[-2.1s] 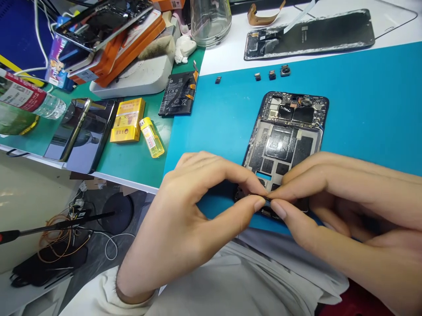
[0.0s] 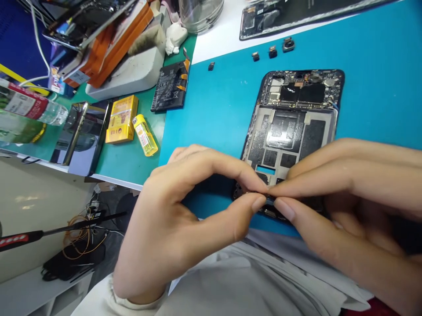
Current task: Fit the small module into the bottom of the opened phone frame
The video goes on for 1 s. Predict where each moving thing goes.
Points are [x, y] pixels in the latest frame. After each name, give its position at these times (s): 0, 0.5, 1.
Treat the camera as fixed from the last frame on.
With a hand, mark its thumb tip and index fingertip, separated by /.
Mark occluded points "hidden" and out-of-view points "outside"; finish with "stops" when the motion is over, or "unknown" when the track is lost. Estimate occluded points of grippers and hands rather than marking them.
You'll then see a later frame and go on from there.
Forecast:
left hand: [264, 191]/[261, 197] [262, 195]/[264, 198] [286, 212]/[259, 179]

